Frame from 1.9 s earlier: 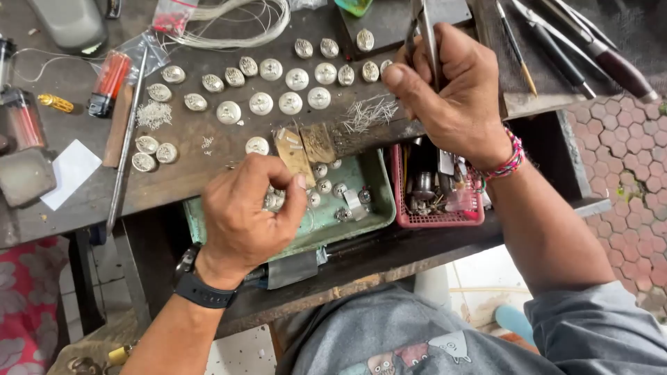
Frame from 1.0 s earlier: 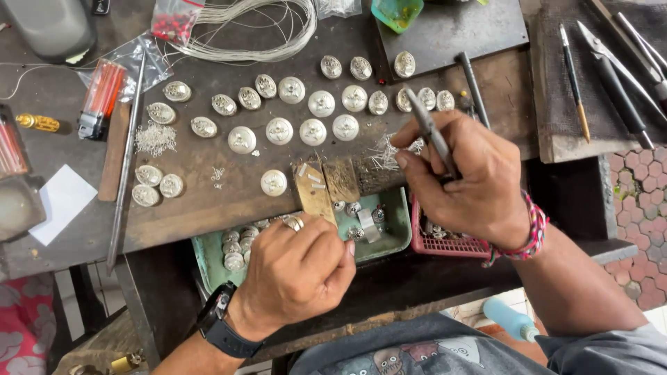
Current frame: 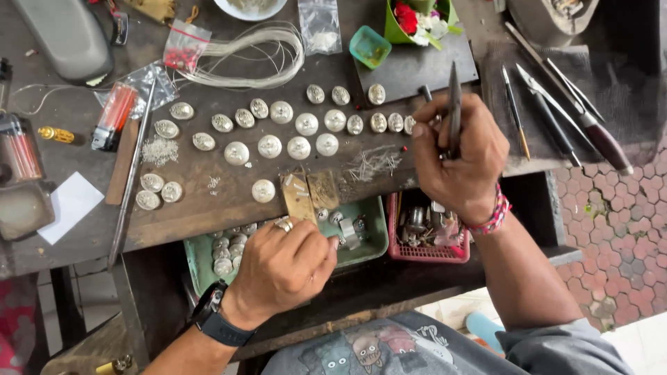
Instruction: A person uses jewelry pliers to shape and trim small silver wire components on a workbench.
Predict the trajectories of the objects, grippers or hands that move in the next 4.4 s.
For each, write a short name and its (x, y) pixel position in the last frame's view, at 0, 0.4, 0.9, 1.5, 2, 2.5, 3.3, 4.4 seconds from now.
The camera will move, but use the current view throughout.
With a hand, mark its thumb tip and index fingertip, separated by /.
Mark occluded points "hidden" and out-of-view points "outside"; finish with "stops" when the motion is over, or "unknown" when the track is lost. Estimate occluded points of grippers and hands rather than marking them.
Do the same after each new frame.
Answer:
steel jewelry pliers: (453, 109) (497, 86) (572, 101) (586, 118) (589, 129) (581, 125) (446, 130) (339, 173)
left hand: (333, 234)/(311, 258) (353, 222)/(327, 252) (362, 216)/(335, 232) (370, 214)/(347, 228) (364, 219)/(342, 235) (371, 213)/(349, 227) (361, 207)/(339, 220) (332, 213)/(310, 232)
right hand: (423, 117)/(428, 116) (460, 107)/(480, 126) (493, 103)/(512, 124) (508, 107)/(538, 123) (507, 116)/(547, 138) (500, 118)/(538, 130) (412, 134)/(449, 137) (352, 167)/(359, 172)

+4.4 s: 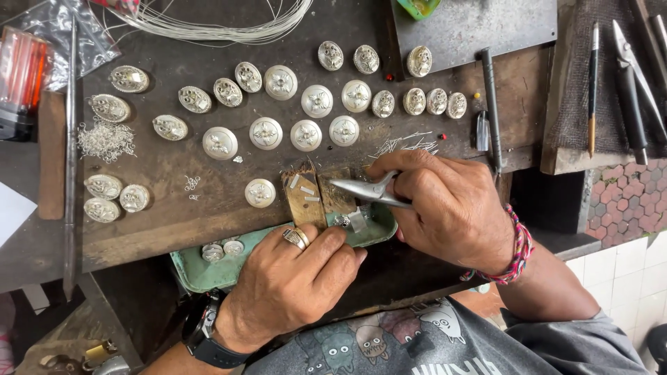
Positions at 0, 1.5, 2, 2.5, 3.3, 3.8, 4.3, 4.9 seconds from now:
steel jewelry pliers: (373, 191) (468, 234) (474, 226) (547, 199) (551, 187) (444, 284) (444, 278) (343, 292)
small silver wire piece: hidden (371, 266) (404, 250) (395, 243) (378, 230) (354, 276) (350, 278) (296, 280)
left hand: (364, 249)/(334, 270) (362, 281)/(366, 267) (396, 262)/(394, 259) (407, 251)/(404, 255) (394, 227)/(402, 218) (365, 291)/(362, 258) (344, 289)/(345, 277) (264, 318)/(274, 294)
right hand: (391, 183)/(403, 193) (386, 262)/(436, 259) (407, 251)/(466, 252) (463, 222)/(535, 241) (468, 203)/(540, 230) (389, 264)/(440, 284) (373, 280)/(431, 270) (371, 308)/(388, 314)

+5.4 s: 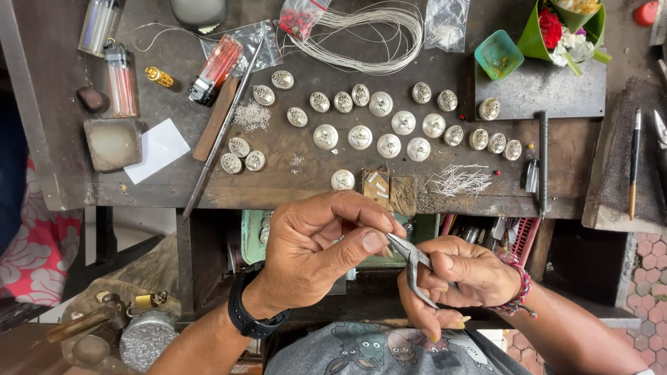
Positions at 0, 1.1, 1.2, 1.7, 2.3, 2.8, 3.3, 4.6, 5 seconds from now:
steel jewelry pliers: (414, 258) (413, 250) (415, 251) (419, 254) (411, 244) (416, 250) (421, 248) (425, 246) (440, 251)
small silver wire piece: (386, 234) (382, 236) (384, 238) (389, 242) (383, 232) (386, 236) (390, 236) (389, 234) (396, 243)
left hand: (379, 237)/(384, 228) (377, 239)/(384, 232) (377, 240)/(384, 232) (383, 243)/(387, 237) (380, 241)/(378, 231) (381, 241)/(383, 234) (387, 238)/(392, 230) (388, 232)/(393, 228) (393, 242)/(404, 239)
right hand: (437, 261)/(449, 282) (430, 269)/(438, 274) (440, 266)/(436, 295) (445, 271)/(456, 288) (417, 264)/(427, 247) (436, 268)/(431, 280) (441, 267)/(443, 279) (452, 265)/(433, 262) (470, 265)/(485, 268)

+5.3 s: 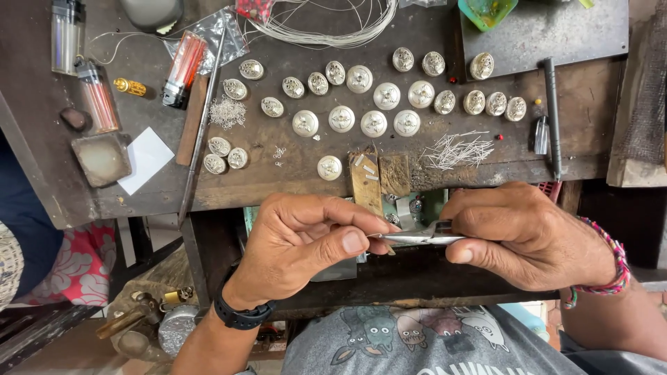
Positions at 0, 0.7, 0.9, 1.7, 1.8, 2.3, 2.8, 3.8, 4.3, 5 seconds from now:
steel jewelry pliers: (425, 237) (403, 237) (399, 237) (396, 234) (394, 235) (400, 237) (406, 235) (405, 228) (386, 235) (375, 239)
small silver wire piece: (375, 235) (363, 229) (358, 226) (359, 220) (356, 221) (358, 228) (363, 227) (359, 215) (345, 220) (336, 221)
left hand: (361, 240)/(379, 230) (357, 242)/(361, 223) (355, 237)/(358, 222) (351, 236)/(356, 217) (349, 236)/(356, 219) (345, 232)/(360, 224) (349, 230)/(364, 218) (341, 224)/(344, 204) (323, 215)/(317, 195) (321, 215)/(317, 192)
right hand: (458, 253)/(473, 253) (425, 258)/(433, 252) (415, 261)/(429, 255) (410, 258)/(428, 259) (410, 258)/(428, 259) (419, 261)/(427, 253) (430, 256)/(440, 257) (422, 248)/(427, 241) (408, 256)/(417, 275) (395, 258)/(386, 282)

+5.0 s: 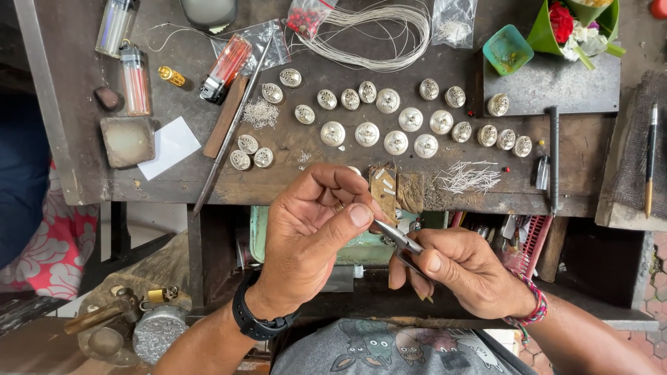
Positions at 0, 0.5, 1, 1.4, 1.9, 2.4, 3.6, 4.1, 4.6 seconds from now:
steel jewelry pliers: (402, 242) (401, 240) (414, 248) (417, 249) (417, 248) (406, 247) (401, 243) stops
left hand: (366, 210)/(362, 190) (365, 209)/(362, 189) (372, 221)/(376, 202) (375, 219)/(385, 210) (377, 216)/(383, 213) (369, 218)/(375, 210) (367, 216)/(374, 222) stops
right hand: (426, 259)/(407, 285) (426, 259)/(420, 289) (442, 257)/(458, 283) (444, 256)/(463, 284) (443, 257)/(460, 285) (427, 264)/(432, 293) (427, 260)/(437, 289) (429, 260)/(417, 290) (430, 259)/(418, 290)

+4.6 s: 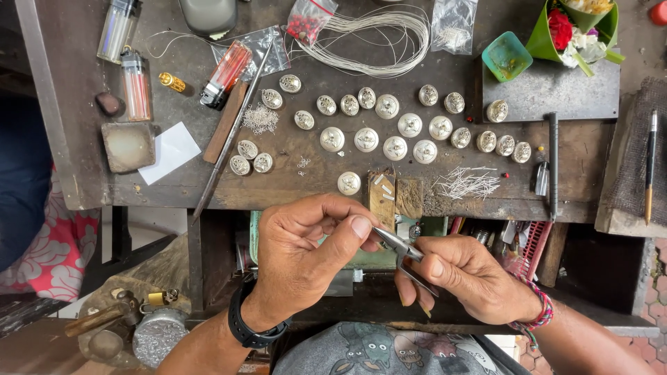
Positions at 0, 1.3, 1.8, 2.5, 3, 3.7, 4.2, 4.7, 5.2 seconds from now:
steel jewelry pliers: (402, 248) (418, 258) (417, 258) (416, 256) (416, 238) (412, 237) (410, 237) (414, 243) (426, 249)
small silver wire piece: (372, 227) (387, 238) (388, 239) (386, 238) (384, 225) (379, 220) (380, 219) (383, 223) (390, 221)
left hand: (366, 223)/(372, 228) (384, 241)/(381, 233) (384, 241)/(381, 234) (383, 241)/(390, 233) (384, 232)/(393, 220) (374, 224)/(383, 220) (376, 221)/(386, 219) (379, 229)/(387, 229) (377, 232)/(386, 232)
right hand: (429, 266)/(417, 296) (446, 270)/(461, 298) (445, 271)/(461, 297) (445, 275)/(423, 306) (429, 264)/(432, 244) (425, 259)/(434, 252) (425, 257)/(434, 260) (432, 269)/(445, 279) (447, 279)/(440, 277)

